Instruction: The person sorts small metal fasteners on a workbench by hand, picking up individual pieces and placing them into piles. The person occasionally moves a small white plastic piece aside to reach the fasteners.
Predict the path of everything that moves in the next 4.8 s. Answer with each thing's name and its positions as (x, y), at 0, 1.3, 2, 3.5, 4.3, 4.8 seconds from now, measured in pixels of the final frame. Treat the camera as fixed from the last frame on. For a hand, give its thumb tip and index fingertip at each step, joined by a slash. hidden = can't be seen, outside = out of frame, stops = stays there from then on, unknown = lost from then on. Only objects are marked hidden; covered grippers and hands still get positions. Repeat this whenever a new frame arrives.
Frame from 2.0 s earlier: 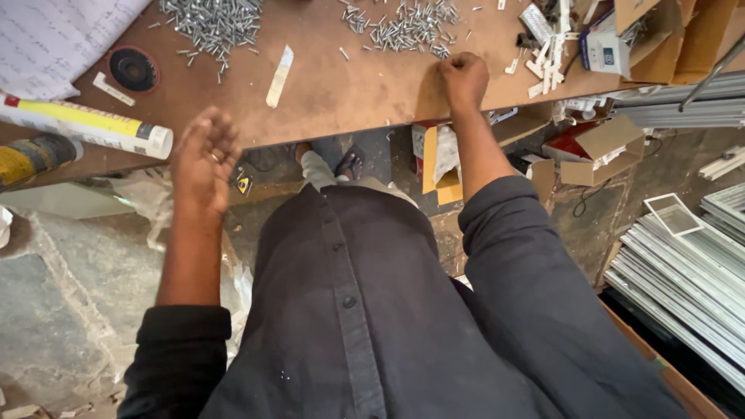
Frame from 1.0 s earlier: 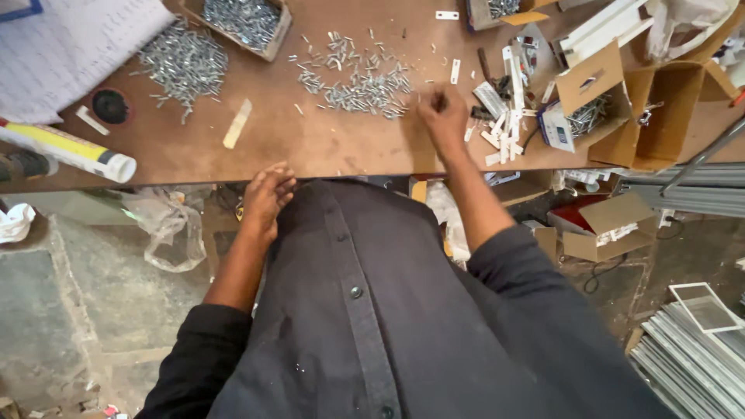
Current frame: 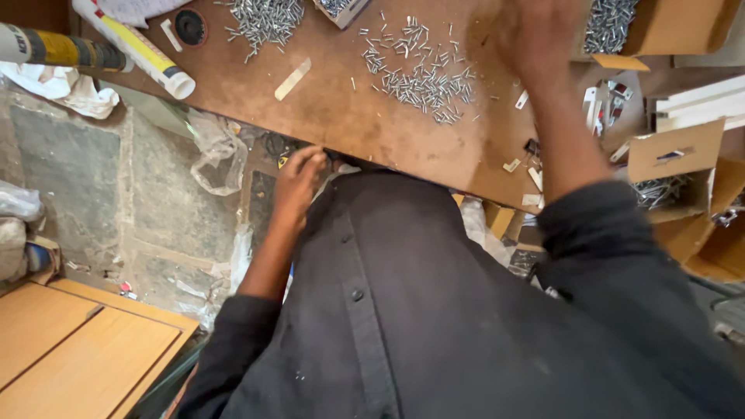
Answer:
left hand: (318, 158)/(321, 150) (391, 41)/(392, 44) (327, 73)/(335, 65) outside (326, 192)/(318, 183) (337, 212)/(329, 202)

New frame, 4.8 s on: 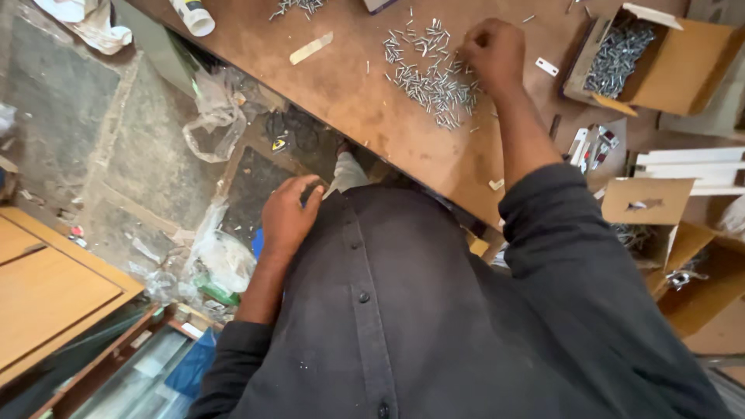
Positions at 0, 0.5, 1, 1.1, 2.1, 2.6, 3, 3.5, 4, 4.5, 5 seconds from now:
small silver screw: hidden (431, 203) (444, 137) hidden hidden hidden hidden hidden hidden hidden hidden
left hand: (320, 188)/(315, 178) (355, 169)/(355, 157) (393, 78)/(418, 101) (401, 75)/(425, 100) (379, 105)/(385, 98) (367, 89)/(372, 79) (381, 90)/(378, 88) (523, 9)/(519, 12) unknown
right hand: (467, 37)/(471, 38) (448, 182)/(433, 176) (487, 136)/(459, 109) (492, 130)/(465, 108) (431, 181)/(416, 176) (544, 157)/(523, 151) unknown

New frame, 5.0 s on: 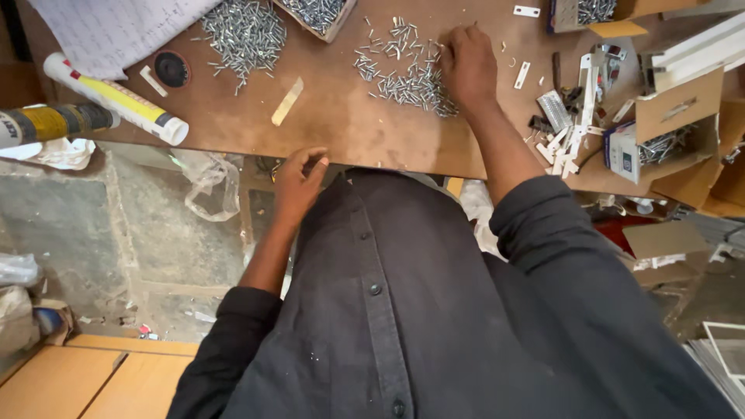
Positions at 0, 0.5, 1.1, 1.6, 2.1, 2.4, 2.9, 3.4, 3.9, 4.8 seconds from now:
small silver screw: hidden hidden (465, 191) (466, 137) (417, 56) hidden hidden hidden hidden hidden
left hand: (325, 161)/(322, 150) (358, 117)/(361, 105) (399, 22)/(402, 23) unknown
right hand: (445, 50)/(447, 42) (490, 101)/(486, 96) (484, 175)/(473, 174) (503, 138)/(475, 126) (448, 24)/(412, 30) outside (495, 127)/(481, 132) (525, 155)/(511, 159) (501, 140)/(489, 146) (434, 106)/(417, 111)

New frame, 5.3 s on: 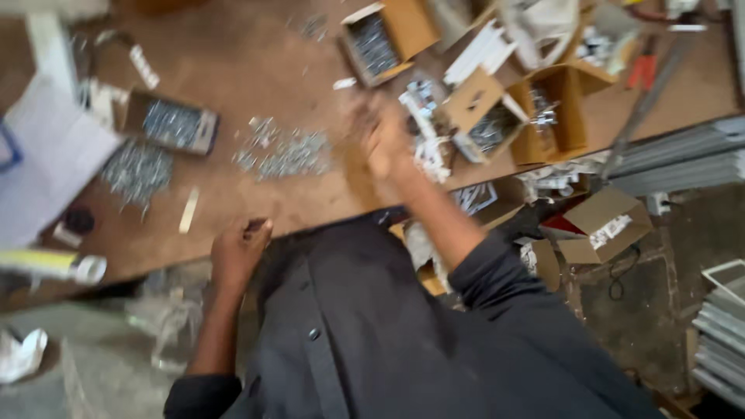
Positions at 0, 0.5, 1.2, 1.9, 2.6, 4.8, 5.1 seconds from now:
small silver screw: hidden hidden hidden hidden hidden (262, 216) (300, 195)
left hand: (269, 227)/(260, 222) (282, 244)/(277, 241) (254, 158)/(240, 149) (236, 168)/(232, 167) (253, 164)/(250, 158) (227, 202)/(258, 190) (267, 177)/(298, 167)

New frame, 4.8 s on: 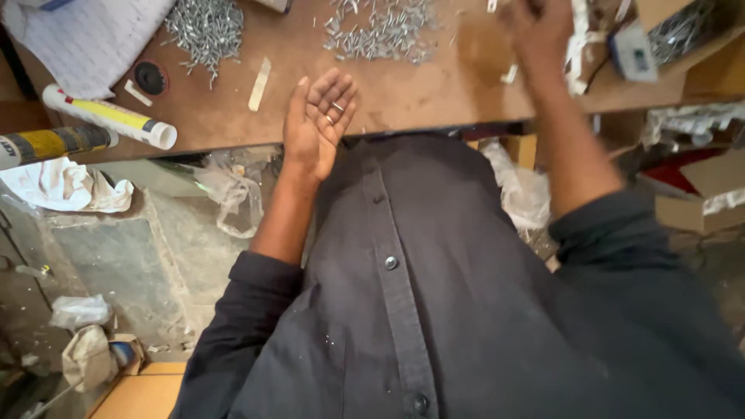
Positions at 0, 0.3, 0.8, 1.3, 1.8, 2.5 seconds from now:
small silver screw: (338, 107) (390, 88) hidden hidden hidden hidden
left hand: (302, 83)/(336, 72) (357, 57)/(393, 49) (354, 116)/(364, 110) (304, 108)/(321, 114) (257, 81)/(257, 77) (189, 16)/outside
right hand: (494, 16)/(505, 22) (441, 59)/(422, 70) (433, 67)/(417, 74) (355, 119)/(344, 102) (385, 109)/(387, 107) (418, 149)/(414, 147)

